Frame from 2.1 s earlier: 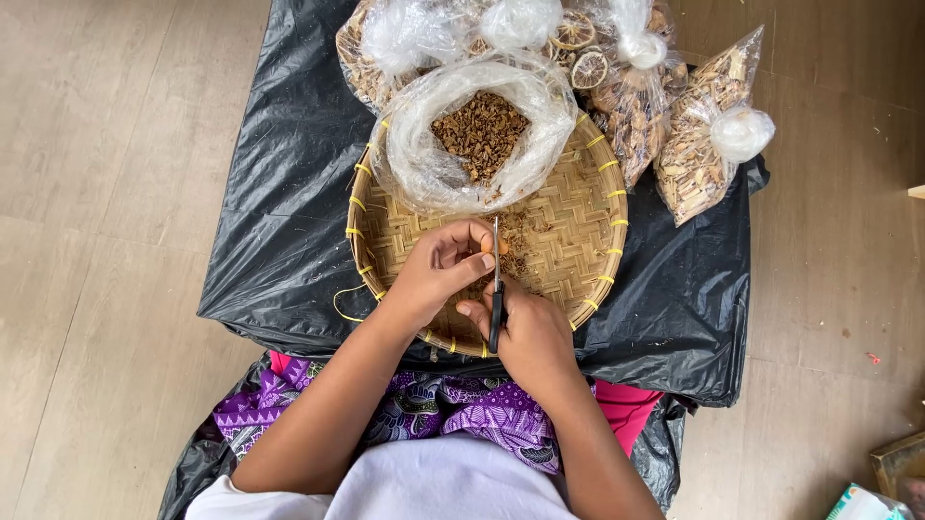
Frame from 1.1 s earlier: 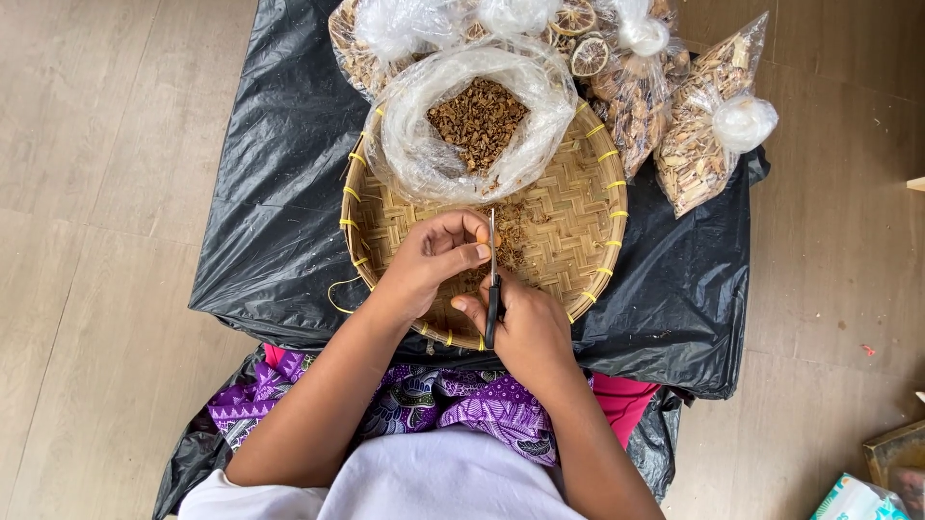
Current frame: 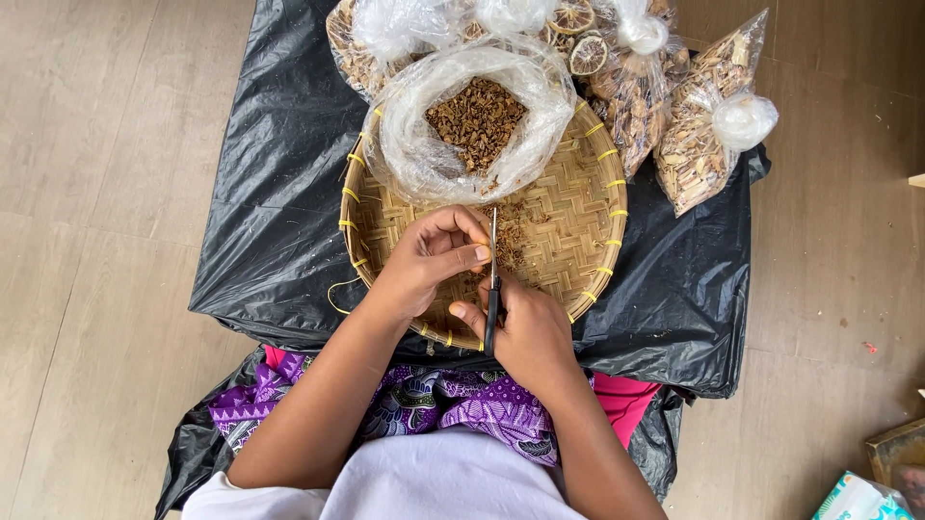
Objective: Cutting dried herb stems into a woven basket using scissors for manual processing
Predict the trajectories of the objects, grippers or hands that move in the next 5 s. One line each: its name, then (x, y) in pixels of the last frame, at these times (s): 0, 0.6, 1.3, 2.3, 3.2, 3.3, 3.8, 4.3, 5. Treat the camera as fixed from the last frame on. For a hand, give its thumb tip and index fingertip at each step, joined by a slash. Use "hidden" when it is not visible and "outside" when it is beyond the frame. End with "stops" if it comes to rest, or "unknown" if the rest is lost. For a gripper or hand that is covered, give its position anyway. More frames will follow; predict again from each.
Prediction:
left hand: (491, 253)/(484, 246) (492, 252)/(488, 244) (492, 249)/(487, 243) (494, 247)/(489, 246) (489, 247)/(484, 248) (492, 248)/(486, 249) (486, 249)/(478, 250) (484, 246)/(486, 227) (427, 143)/(437, 123)

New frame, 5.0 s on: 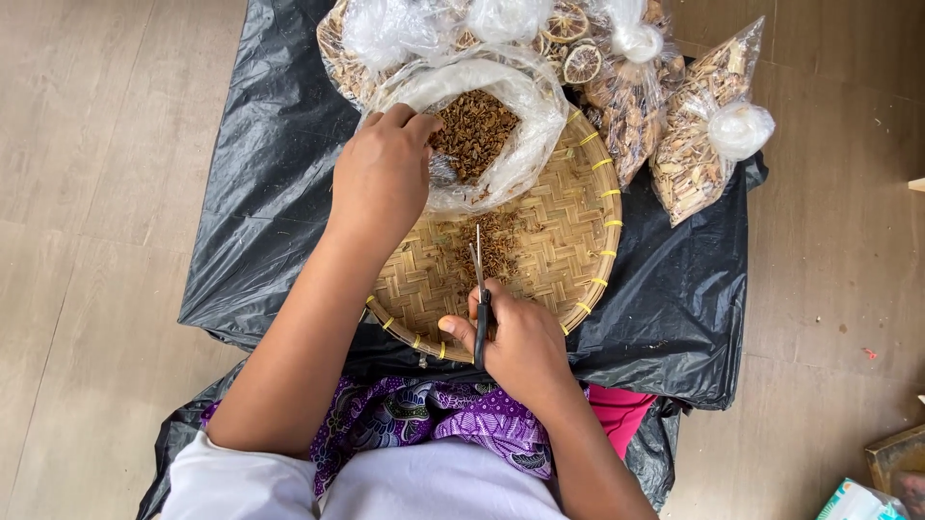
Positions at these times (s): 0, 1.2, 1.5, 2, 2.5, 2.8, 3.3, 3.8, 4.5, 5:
small dried herb piece: hidden (448, 145) (448, 156) (491, 254) (488, 259) stops
left hand: (421, 150)/(431, 129) (440, 149)/(431, 141) (434, 162)/(441, 152) (488, 260)/(484, 246) (486, 270)/(481, 256) stops

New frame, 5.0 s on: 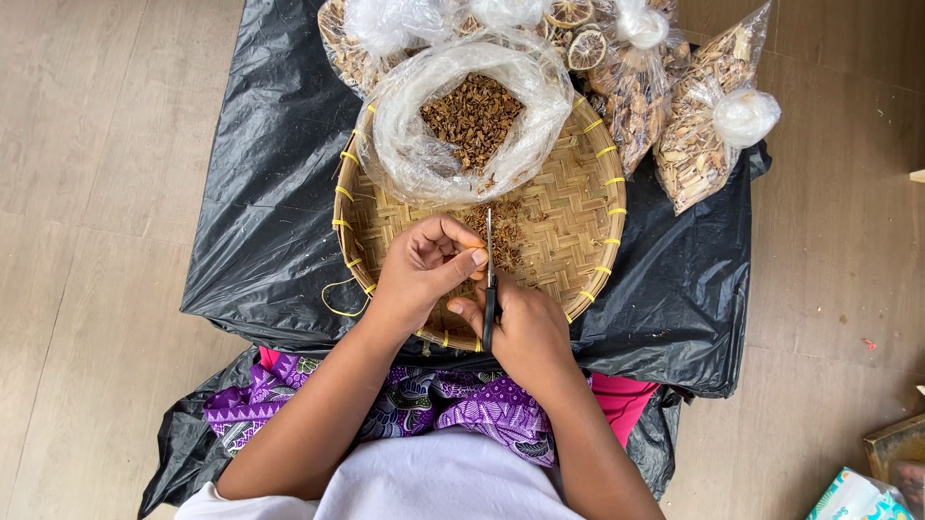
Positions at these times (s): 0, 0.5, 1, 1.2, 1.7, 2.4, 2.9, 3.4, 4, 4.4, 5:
left hand: (486, 260)/(478, 250) (486, 259)/(478, 249) (481, 253)/(475, 244) (482, 253)/(476, 244) (479, 250)/(477, 241) (479, 250)/(479, 241) (478, 246)/(477, 241) stops

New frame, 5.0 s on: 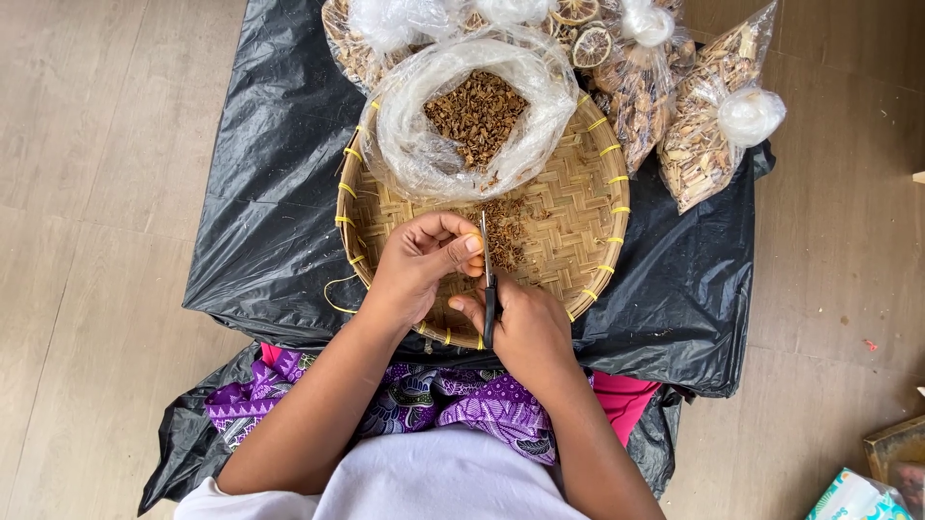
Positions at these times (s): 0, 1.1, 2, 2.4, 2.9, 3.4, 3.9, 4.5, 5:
small dried herb piece: hidden hidden hidden hidden hidden hidden hidden (486, 197) (497, 246)
left hand: (478, 240)/(476, 236) (481, 244)/(487, 246) (487, 247)/(490, 253) (486, 244)/(488, 248) (486, 245)/(486, 245) (478, 237)/(482, 228) (427, 120)/(446, 101) (479, 204)/(482, 192) (492, 251)/(494, 240)
right hand: (459, 299)/(490, 309) (458, 299)/(484, 305) (458, 299)/(484, 299) (455, 304)/(488, 304) (460, 296)/(487, 302) (456, 299)/(487, 299) stops

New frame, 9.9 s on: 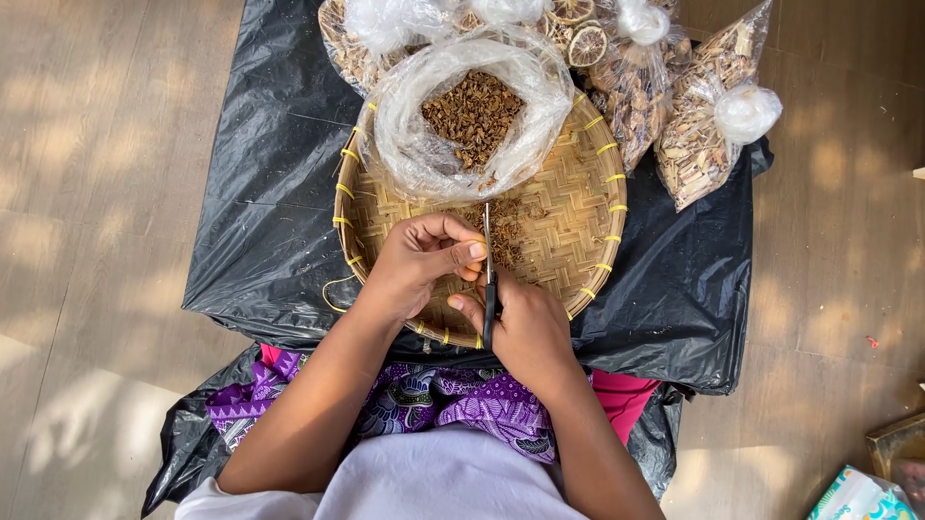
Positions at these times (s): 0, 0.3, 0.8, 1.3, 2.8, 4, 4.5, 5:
small dried herb piece: hidden hidden hidden hidden hidden (489, 216) (495, 251) (488, 249)
left hand: (479, 251)/(478, 245) (479, 246)/(480, 242) (482, 243)/(483, 241) (482, 242)/(482, 241) (452, 134)/(467, 120) (479, 222)/(480, 208) (492, 259)/(494, 246) (484, 256)/(485, 243)

